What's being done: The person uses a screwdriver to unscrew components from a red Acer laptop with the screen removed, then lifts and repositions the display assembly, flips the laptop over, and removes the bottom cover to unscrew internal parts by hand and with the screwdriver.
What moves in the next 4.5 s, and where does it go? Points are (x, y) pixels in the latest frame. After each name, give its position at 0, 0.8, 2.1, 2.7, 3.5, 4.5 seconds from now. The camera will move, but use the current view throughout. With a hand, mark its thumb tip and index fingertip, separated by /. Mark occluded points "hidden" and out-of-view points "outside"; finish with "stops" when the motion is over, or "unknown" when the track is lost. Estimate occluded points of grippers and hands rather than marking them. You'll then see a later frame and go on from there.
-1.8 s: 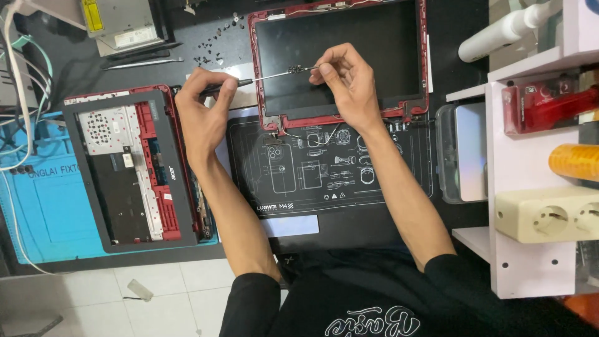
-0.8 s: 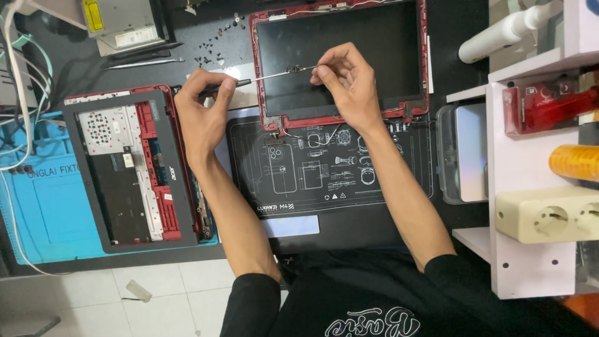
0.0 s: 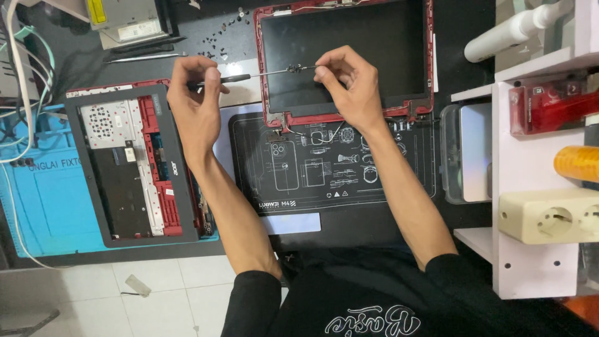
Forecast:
black-handled screwdriver: (251, 76) (231, 79) (237, 115) (252, 117) (270, 120) hidden
left hand: (216, 68)/(214, 69) (202, 53)/(198, 59) (226, 94)/(213, 104) (248, 137)/(259, 109) (241, 124)/(239, 119) (246, 127)/(243, 125)
right hand: (318, 71)/(319, 65) (298, 101)/(300, 85) (290, 122)/(284, 117) stops

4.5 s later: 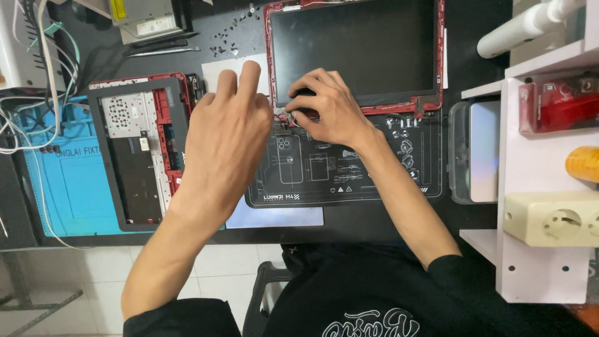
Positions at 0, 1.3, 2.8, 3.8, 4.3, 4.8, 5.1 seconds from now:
black-handled screwdriver: hidden (259, 111) (259, 114) (239, 115) (231, 112) (236, 115) (247, 116)
left hand: (248, 119)/(244, 117) (234, 113)/(240, 97) (234, 120)/(230, 119) (238, 117)/(220, 112) (214, 106)/(196, 120) (220, 110)/(206, 120) (230, 112)/(216, 121)
right hand: (297, 114)/(292, 110) (297, 114)/(293, 110) (296, 115)/(291, 111) (296, 112)/(290, 109) (293, 107)/(294, 98) (301, 95)/(300, 92) (298, 96)/(299, 94)

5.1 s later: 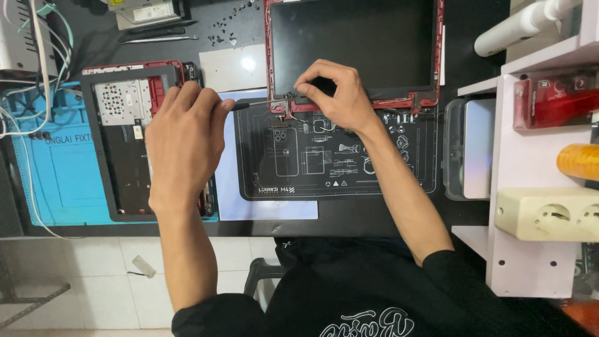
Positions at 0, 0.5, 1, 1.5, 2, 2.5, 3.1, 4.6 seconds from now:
black-handled screwdriver: (248, 105) (246, 104) (246, 104) (233, 104) (233, 104) (238, 106) (249, 102) (269, 103)
left hand: (231, 101)/(216, 109) (226, 101)/(214, 110) (229, 104)/(216, 109) (211, 105)/(202, 108) (214, 105)/(203, 110) (222, 106)/(208, 112) (241, 100)/(224, 103) (260, 104)/(242, 99)
right hand: (299, 88)/(300, 86) (306, 96)/(302, 91) (301, 97)/(301, 92) (302, 91)/(303, 89) (301, 93)/(302, 91) (296, 104)/(292, 92) (296, 106)/(293, 98) (298, 105)/(290, 102)

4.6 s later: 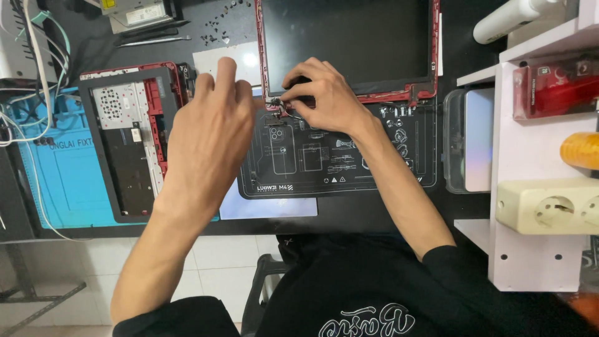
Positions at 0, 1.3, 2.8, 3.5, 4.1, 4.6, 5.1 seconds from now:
black-handled screwdriver: (260, 103) hidden hidden (214, 118) (231, 116) (256, 129) (258, 129)
left hand: (251, 104)/(232, 100) (252, 104)/(250, 89) (246, 113)/(242, 109) (200, 123)/(183, 141) (223, 134)/(230, 139) (240, 140)/(242, 143) (242, 139)/(245, 145)
right hand: (293, 104)/(285, 100) (296, 103)/(286, 100) (294, 105)/(288, 96) (293, 107)/(286, 101) (298, 99)/(290, 93) (293, 97)/(288, 86) (289, 100)/(289, 87)

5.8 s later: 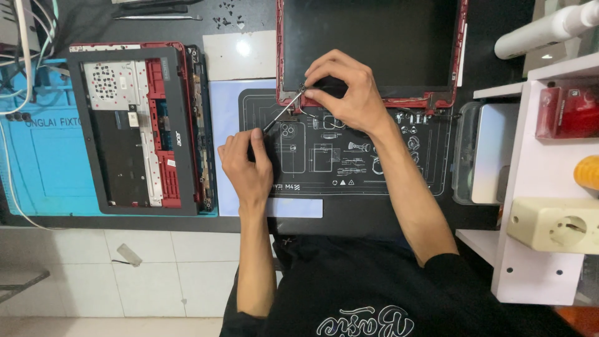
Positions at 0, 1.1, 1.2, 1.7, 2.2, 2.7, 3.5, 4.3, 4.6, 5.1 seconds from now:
black-handled screwdriver: (274, 122) (270, 119) (270, 120) (270, 121) (269, 121) (268, 122) (232, 105) (270, 97) (284, 97) (267, 80)
left hand: (257, 130)/(259, 140) (255, 130)/(256, 134) (253, 130)/(255, 135) (253, 131)/(255, 134) (253, 131)/(254, 134) (252, 131)/(254, 135) (217, 108)/(205, 116) (266, 102)/(246, 93) (274, 107)/(265, 90) (256, 94)/(257, 86)
right hand: (308, 94)/(310, 87) (316, 79)/(321, 73) (318, 75)/(324, 70) (316, 76)/(322, 70) (319, 76)/(322, 70) (319, 76)/(319, 70) (302, 102)/(297, 81) (301, 105)/(298, 90) stops

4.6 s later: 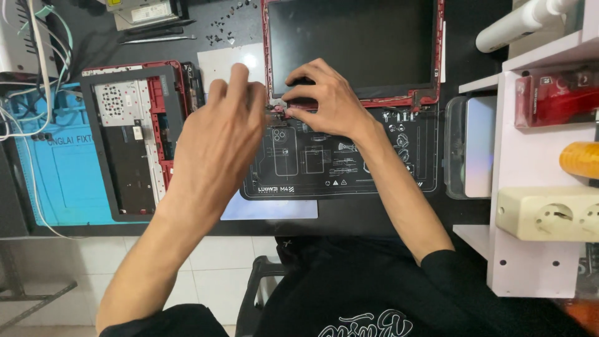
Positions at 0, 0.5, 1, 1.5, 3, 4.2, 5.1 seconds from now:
black-handled screwdriver: (267, 108) (250, 92) (250, 93) (258, 102) (221, 113) (222, 98) (225, 101)
left hand: (258, 117)/(249, 102) (241, 106)/(241, 99) (240, 106)/(237, 99) (242, 107)/(230, 97) (221, 128)/(217, 139) (227, 115)/(220, 125) (268, 115)/(270, 111)
right hand: (290, 114)/(287, 98) (291, 113)/(288, 99) (291, 114)/(287, 98) (290, 114)/(288, 99) (295, 126)/(285, 102) (280, 131)/(279, 115) (280, 121)/(281, 111)

